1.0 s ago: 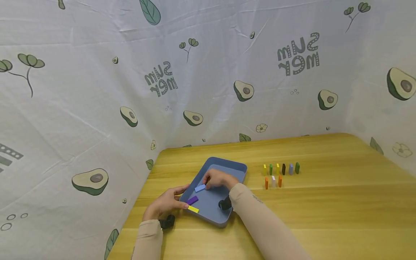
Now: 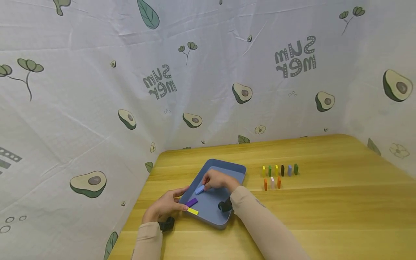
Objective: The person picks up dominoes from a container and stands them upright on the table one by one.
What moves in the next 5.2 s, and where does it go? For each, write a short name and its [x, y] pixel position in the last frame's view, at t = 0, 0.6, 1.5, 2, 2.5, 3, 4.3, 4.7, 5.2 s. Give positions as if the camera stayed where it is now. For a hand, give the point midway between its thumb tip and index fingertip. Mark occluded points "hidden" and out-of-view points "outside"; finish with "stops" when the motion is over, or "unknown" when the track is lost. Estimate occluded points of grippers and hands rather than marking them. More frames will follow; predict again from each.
light blue domino: [200, 190] [200, 190] [203, 185] [210, 182] [220, 178] [236, 171] [276, 169] [281, 170] [285, 175]
right hand: [211, 189] [210, 189] [213, 183] [218, 180] [228, 175] [243, 169] [283, 165] [288, 167] [291, 172]

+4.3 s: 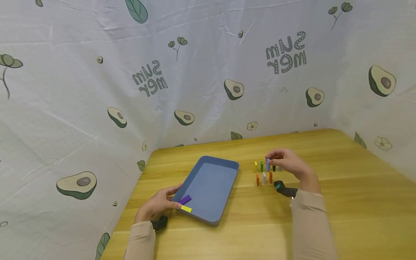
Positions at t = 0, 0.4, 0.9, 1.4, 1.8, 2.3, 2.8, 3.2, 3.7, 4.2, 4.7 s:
light blue domino: [268, 165] [272, 165] [276, 170] [276, 175] stops
right hand: [274, 160] [279, 162] [283, 166] [282, 173] [282, 174] [282, 174] [283, 173] [282, 174] [280, 165] [252, 159] [223, 166]

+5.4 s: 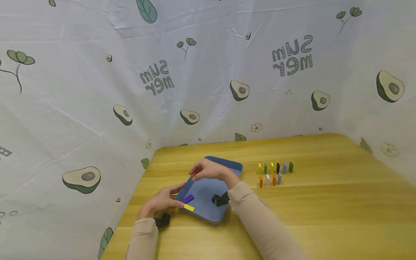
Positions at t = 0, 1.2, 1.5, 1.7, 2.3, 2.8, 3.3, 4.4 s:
purple domino: [188, 199] [188, 199] [187, 199] [187, 200] [187, 199] [187, 199] [187, 198] [193, 185]
right hand: [198, 179] [195, 197] [196, 200] [197, 200] [197, 201] [198, 201] [197, 199] [200, 184]

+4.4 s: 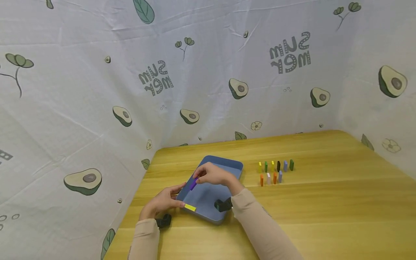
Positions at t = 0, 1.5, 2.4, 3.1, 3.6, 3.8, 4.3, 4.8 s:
purple domino: [194, 184] [216, 176] [225, 171] [233, 168] [242, 165] [247, 163] [261, 160] [277, 160]
right hand: [201, 183] [221, 172] [231, 166] [237, 163] [246, 160] [252, 158] [268, 155] [284, 156]

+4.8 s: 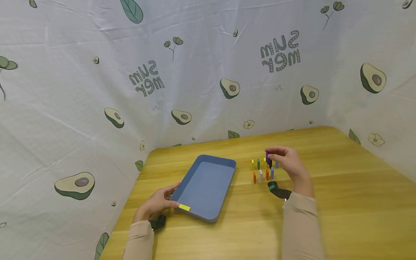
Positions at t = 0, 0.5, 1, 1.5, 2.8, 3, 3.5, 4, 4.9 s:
purple domino: [268, 158] [277, 161] [278, 162] [278, 167] [279, 172] stops
right hand: [274, 154] [284, 156] [286, 157] [286, 163] [287, 168] [288, 166] [278, 154] [248, 153] [194, 184]

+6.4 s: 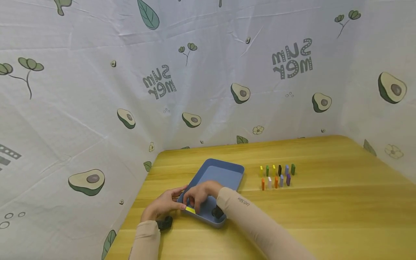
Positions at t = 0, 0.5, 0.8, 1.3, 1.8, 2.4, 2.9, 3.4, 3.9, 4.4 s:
yellow domino: [191, 210] [191, 210] [190, 210] [191, 209] [193, 208] [195, 204] [198, 195] [208, 189] [216, 189] [229, 178]
right hand: [198, 213] [198, 214] [199, 213] [198, 212] [197, 211] [198, 207] [203, 200] [213, 194] [221, 193] [230, 177]

